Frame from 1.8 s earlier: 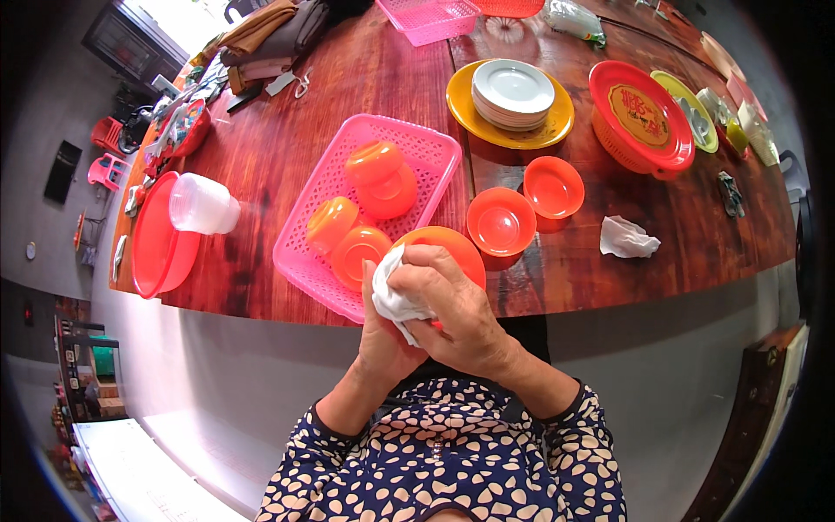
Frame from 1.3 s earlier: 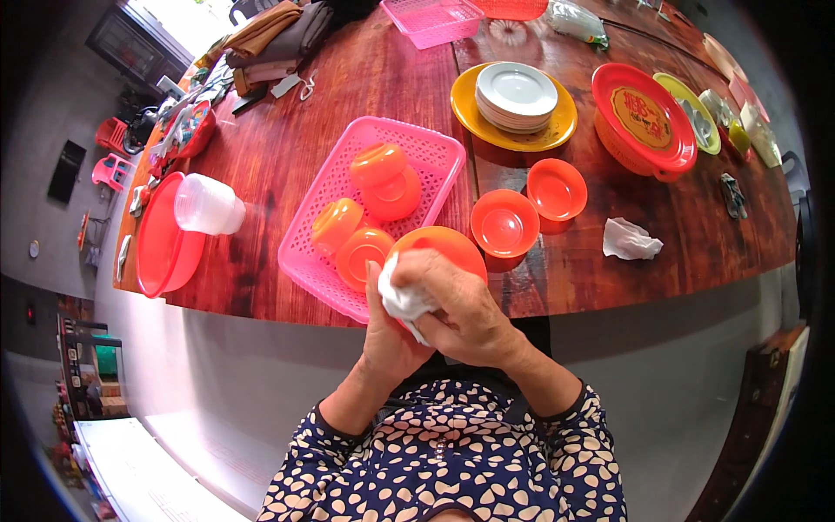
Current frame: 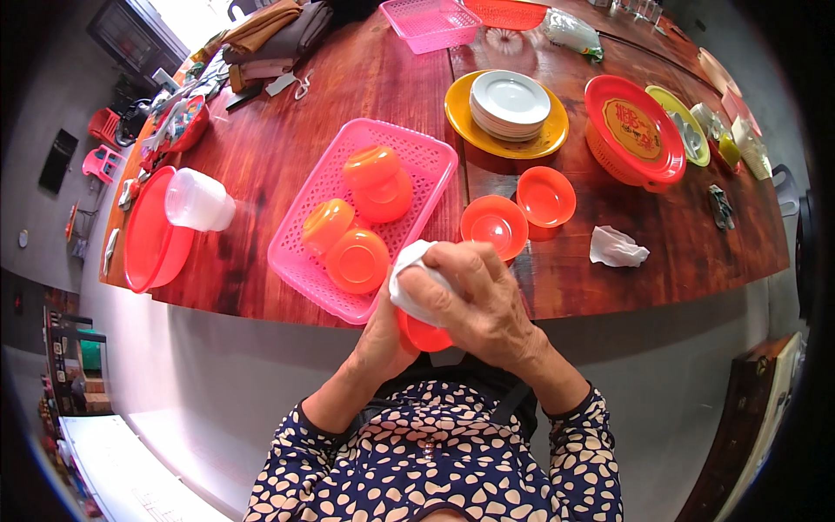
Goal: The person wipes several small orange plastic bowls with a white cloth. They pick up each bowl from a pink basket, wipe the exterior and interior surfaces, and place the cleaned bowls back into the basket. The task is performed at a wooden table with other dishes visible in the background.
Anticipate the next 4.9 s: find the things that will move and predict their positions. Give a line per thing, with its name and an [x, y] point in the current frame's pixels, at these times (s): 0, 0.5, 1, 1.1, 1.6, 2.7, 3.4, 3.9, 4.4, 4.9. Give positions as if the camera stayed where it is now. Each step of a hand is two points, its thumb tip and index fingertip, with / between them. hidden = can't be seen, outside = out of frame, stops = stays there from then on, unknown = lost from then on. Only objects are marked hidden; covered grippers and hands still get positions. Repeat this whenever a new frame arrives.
white cloth: [416, 278] [446, 284] [475, 275] [482, 271] [464, 259] [456, 306] [493, 264] [488, 313] [447, 298] [429, 327]
small orange plastic bowl: [428, 313] [432, 313] [433, 298] [442, 301] [423, 284] [421, 271] [425, 274] [416, 258] [408, 262] [439, 280]
left hand: [386, 266]/[439, 257] [412, 281]/[444, 261] [408, 294]/[429, 247] [413, 300]/[434, 251] [407, 279]/[409, 248] [423, 277]/[432, 252] [415, 273]/[424, 251] [404, 263]/[417, 242] [385, 259]/[384, 232] [397, 279]/[417, 251]
right hand: [432, 301]/[417, 270] [449, 298]/[450, 261] [458, 275]/[473, 244] [460, 274]/[475, 245] [453, 261]/[466, 228] [453, 288]/[471, 242] [483, 270]/[458, 242] [475, 309]/[493, 260] [461, 307]/[465, 259] [444, 339]/[411, 307]

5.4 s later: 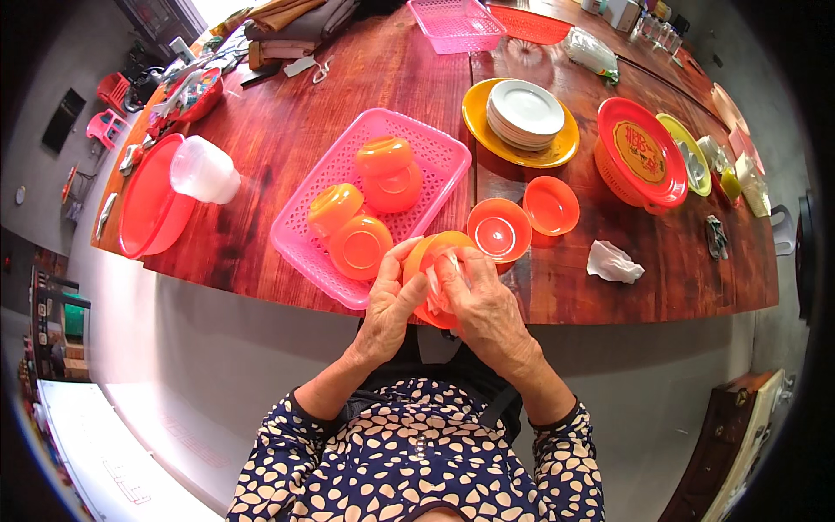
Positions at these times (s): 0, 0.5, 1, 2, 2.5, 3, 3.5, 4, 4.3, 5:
white cloth: [441, 279] [469, 314] [471, 322] [532, 317] [520, 283] [508, 262] [503, 267] [454, 297] [516, 264] [504, 265]
small orange plastic bowl: [438, 277] [378, 205] [393, 197] stops
small orange plastic bowl: [498, 230] [498, 230] [498, 230] [498, 230] [491, 258] [484, 281] [480, 289] [485, 272] [474, 278] [461, 270]
left hand: [423, 274]/[423, 239] [386, 241]/[383, 191] [403, 228]/[419, 211] [484, 272]/[495, 251] [484, 281]/[484, 272] [478, 312]/[482, 299] [473, 320]/[471, 304] [468, 311]/[464, 271] [472, 305]/[476, 274] [470, 315]/[463, 268]
right hand: [454, 295]/[446, 260] [476, 326]/[470, 287] [475, 335]/[476, 294] [538, 314]/[549, 287] [513, 295]/[539, 263] [501, 249]/[514, 226] [504, 254]/[508, 237] [458, 298]/[465, 266] [519, 241]/[513, 227] [497, 275]/[511, 240]

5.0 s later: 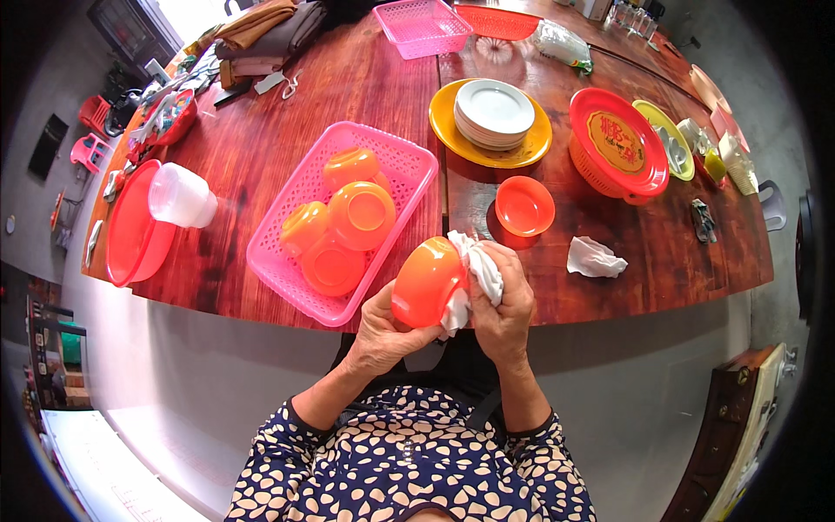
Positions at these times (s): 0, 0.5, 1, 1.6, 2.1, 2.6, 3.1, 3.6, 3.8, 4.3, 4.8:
white cloth: [474, 274] [437, 291] [388, 331] [417, 305] [426, 285] [465, 308] [438, 335] [429, 301] [405, 298] [411, 308] [416, 311]
small orange plastic bowl: [429, 282] [426, 311] [439, 286] [421, 282] [406, 286] [405, 279] [410, 284] [411, 268] [416, 256] [425, 262] [421, 271]
left hand: [442, 327]/[433, 279] [440, 345]/[442, 323] [430, 345]/[428, 314] [435, 336]/[431, 287] [391, 287]/[417, 256] [357, 262]/[407, 246] [369, 270]/[409, 253] [375, 267]/[419, 252] [367, 265]/[413, 251] [369, 266]/[419, 253] [393, 288]/[415, 260]
right hand: [468, 284]/[478, 249] [443, 302]/[440, 266] [406, 343]/[396, 311] [423, 323]/[423, 284] [437, 296]/[434, 258] [455, 317]/[470, 284] [445, 346]/[429, 303] [432, 324]/[432, 277] [418, 316]/[413, 285] [415, 323]/[415, 289] [424, 325]/[412, 280]

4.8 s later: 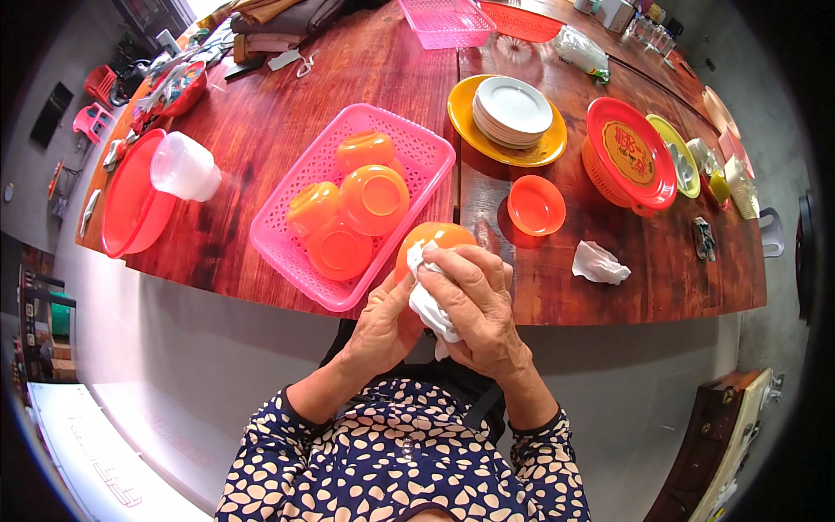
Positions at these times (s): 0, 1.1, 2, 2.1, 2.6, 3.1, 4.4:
white cloth: [429, 300] [470, 286] [489, 295] [488, 293] [466, 285] [474, 302] [465, 296]
small orange plastic bowl: [436, 260] [424, 293] [430, 287] [433, 298] [420, 291] [416, 285] [429, 285]
left hand: [405, 276]/[428, 249] [443, 334]/[442, 304] [417, 335]/[425, 277] [412, 330]/[423, 280] [435, 328]/[432, 285] [392, 311]/[416, 254] [430, 292]/[432, 258]
right hand: [435, 315]/[428, 268] [450, 278]/[453, 243] [484, 263]/[477, 242] [465, 280]/[463, 253] [445, 280]/[452, 241] [461, 291]/[464, 246] [460, 291]/[468, 253]

